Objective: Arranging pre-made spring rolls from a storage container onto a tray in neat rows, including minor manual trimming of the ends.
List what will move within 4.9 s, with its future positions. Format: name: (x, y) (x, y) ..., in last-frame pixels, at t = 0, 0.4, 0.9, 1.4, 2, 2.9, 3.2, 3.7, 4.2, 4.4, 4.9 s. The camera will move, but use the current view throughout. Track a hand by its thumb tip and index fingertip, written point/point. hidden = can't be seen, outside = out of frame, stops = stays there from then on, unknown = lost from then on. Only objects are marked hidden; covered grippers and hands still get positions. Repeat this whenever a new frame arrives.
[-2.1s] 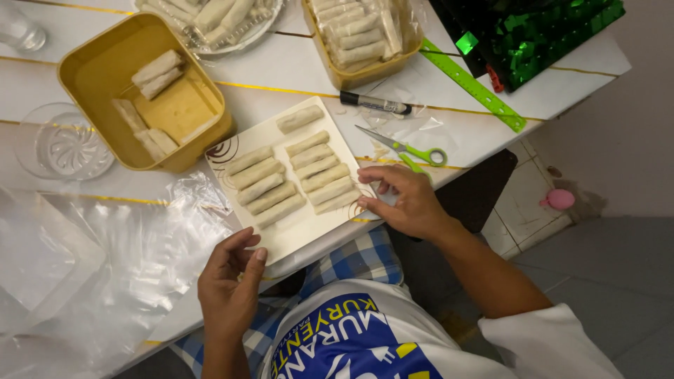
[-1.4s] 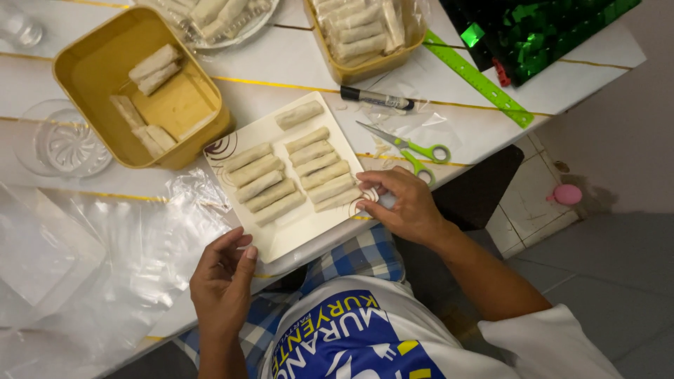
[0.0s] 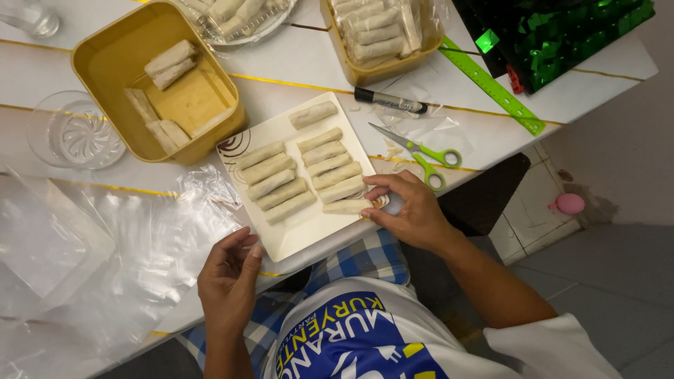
left hand: (258, 249)/(248, 231) (260, 250)/(249, 229) (261, 249)/(249, 229) (260, 250)/(250, 229) (258, 251)/(247, 233) (255, 251)/(247, 232) (255, 253)/(246, 234) (251, 252)/(242, 236) (228, 260)/(213, 252) stops
right hand: (363, 214)/(364, 180) (370, 209)/(368, 174) (363, 198)/(359, 172) (352, 184)/(359, 168) (345, 199)/(353, 171) (334, 188)/(345, 171) (334, 195)/(347, 172) (342, 198)/(356, 166) (318, 176)/(321, 148) (258, 129)/(256, 110) (168, 92)/(155, 83)

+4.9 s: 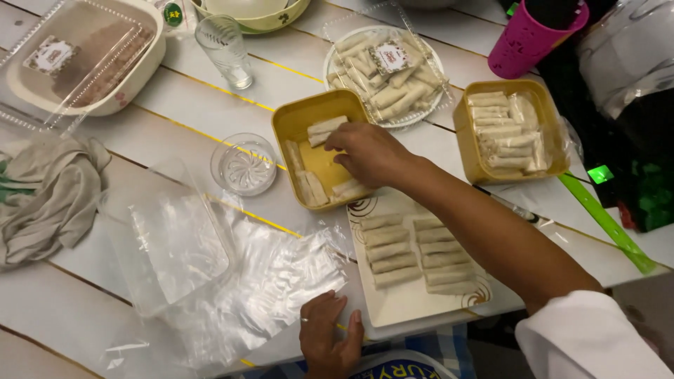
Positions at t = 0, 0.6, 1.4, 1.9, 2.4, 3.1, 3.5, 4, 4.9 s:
plump pale spring roll: (316, 187) (317, 187) (330, 164) (446, 244) (449, 310) (437, 323) (435, 321) (433, 325) (454, 341)
left hand: (356, 313)/(344, 302) (354, 305)/(346, 299) (353, 310)/(347, 305) (354, 313)/(348, 301) (450, 339)/(438, 300) (437, 332)/(436, 314) (437, 333)/(436, 315) (426, 326)/(425, 316) (450, 356)/(441, 321)
right hand: (337, 158)/(327, 149) (309, 181)/(313, 176) (328, 143)/(328, 143) (466, 249)/(468, 237) (467, 318)/(469, 305) (449, 333)/(445, 314) (443, 334)/(435, 307) (443, 334)/(442, 320) (466, 356)/(460, 335)

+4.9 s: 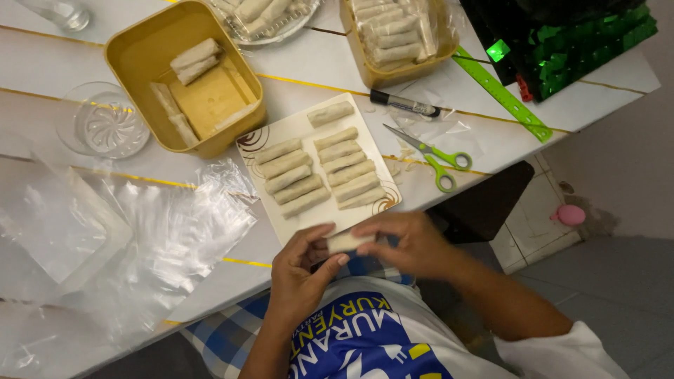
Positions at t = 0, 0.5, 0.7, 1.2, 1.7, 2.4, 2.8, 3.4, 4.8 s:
plump pale spring roll: (349, 242) (349, 179) stops
left hand: (346, 257)/(334, 227) (313, 251)/(302, 226) (313, 249)/(303, 225) (313, 246)/(302, 222) (303, 244)/(290, 220) (302, 243)/(291, 224) (297, 242)/(284, 221) (299, 241)/(286, 220) (302, 240)/(291, 219)
right hand: (360, 252)/(352, 235) (355, 185)/(351, 170) (353, 183)/(347, 174) (364, 169)/(354, 165) (368, 184)/(363, 161) (352, 201)/(346, 173) (373, 200)/(371, 166) (357, 195)/(357, 171) (358, 192)/(358, 171)

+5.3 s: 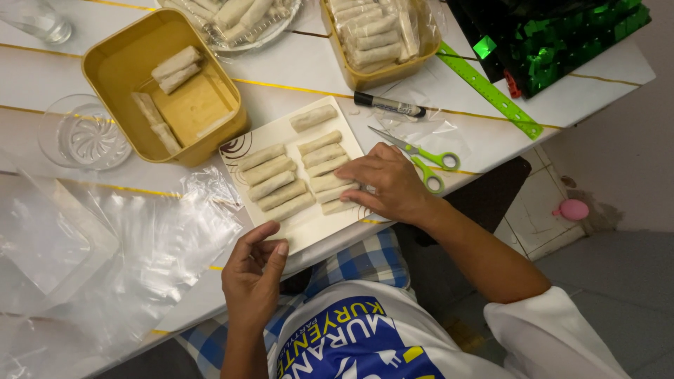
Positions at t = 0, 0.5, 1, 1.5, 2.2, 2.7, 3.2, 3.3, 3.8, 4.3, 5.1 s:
plump pale spring roll: (332, 182) (331, 183) (330, 185) (332, 188) (329, 172) (321, 158) (322, 158) (322, 158) (323, 155) stops
right hand: (340, 197)/(339, 174) (338, 200)/(339, 179) (337, 198)/(334, 180) (338, 202)/(330, 179) (341, 179)/(329, 158) (327, 162)/(326, 156) (327, 163)/(324, 154) (328, 161)/(325, 150) (336, 164)/(332, 139) (328, 149)/(329, 135) (333, 140)/(329, 136)

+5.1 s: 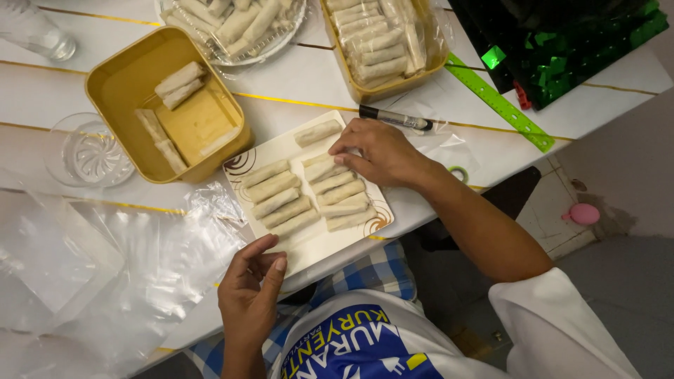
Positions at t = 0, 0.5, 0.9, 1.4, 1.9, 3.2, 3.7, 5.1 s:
left hand: (282, 261)/(272, 240) (279, 264)/(271, 243) (277, 265)/(270, 246) (274, 268)/(264, 247) (280, 263)/(269, 242) (276, 268)/(265, 246) (268, 268)/(256, 249) (262, 279)/(251, 257)
right hand: (337, 159)/(333, 155) (331, 170)/(328, 153) (333, 178)/(330, 164) (357, 178)/(347, 145) (341, 175)/(341, 161) (354, 159)/(352, 142) (378, 194)/(374, 176) (326, 152)/(328, 148)

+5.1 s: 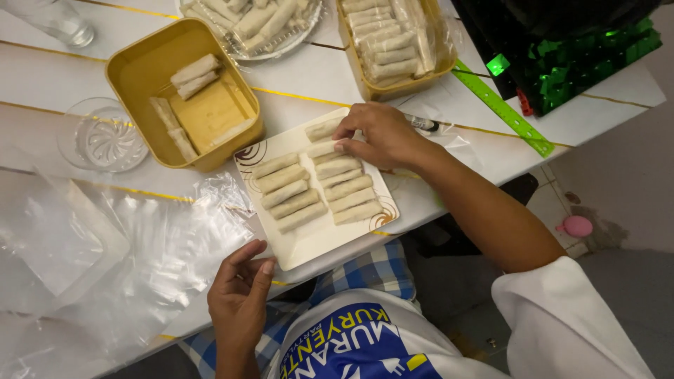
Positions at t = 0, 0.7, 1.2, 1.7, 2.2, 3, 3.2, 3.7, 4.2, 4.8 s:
left hand: (271, 265)/(259, 243) (273, 261)/(260, 240) (271, 259)/(260, 238) (268, 260)/(257, 239) (263, 261)/(251, 241) (260, 260)/(250, 242) (259, 260)/(248, 241) (256, 260)/(244, 243) (259, 264)/(248, 246) (258, 270)/(246, 254)
right hand: (337, 145)/(338, 141) (341, 134)/(336, 135) (345, 135)/(331, 135) (355, 144)/(332, 132) (353, 150)/(350, 134) (360, 150)/(355, 130) (365, 149)/(361, 128) (379, 149)/(372, 135) (385, 164)/(378, 147) (392, 175)/(389, 160)

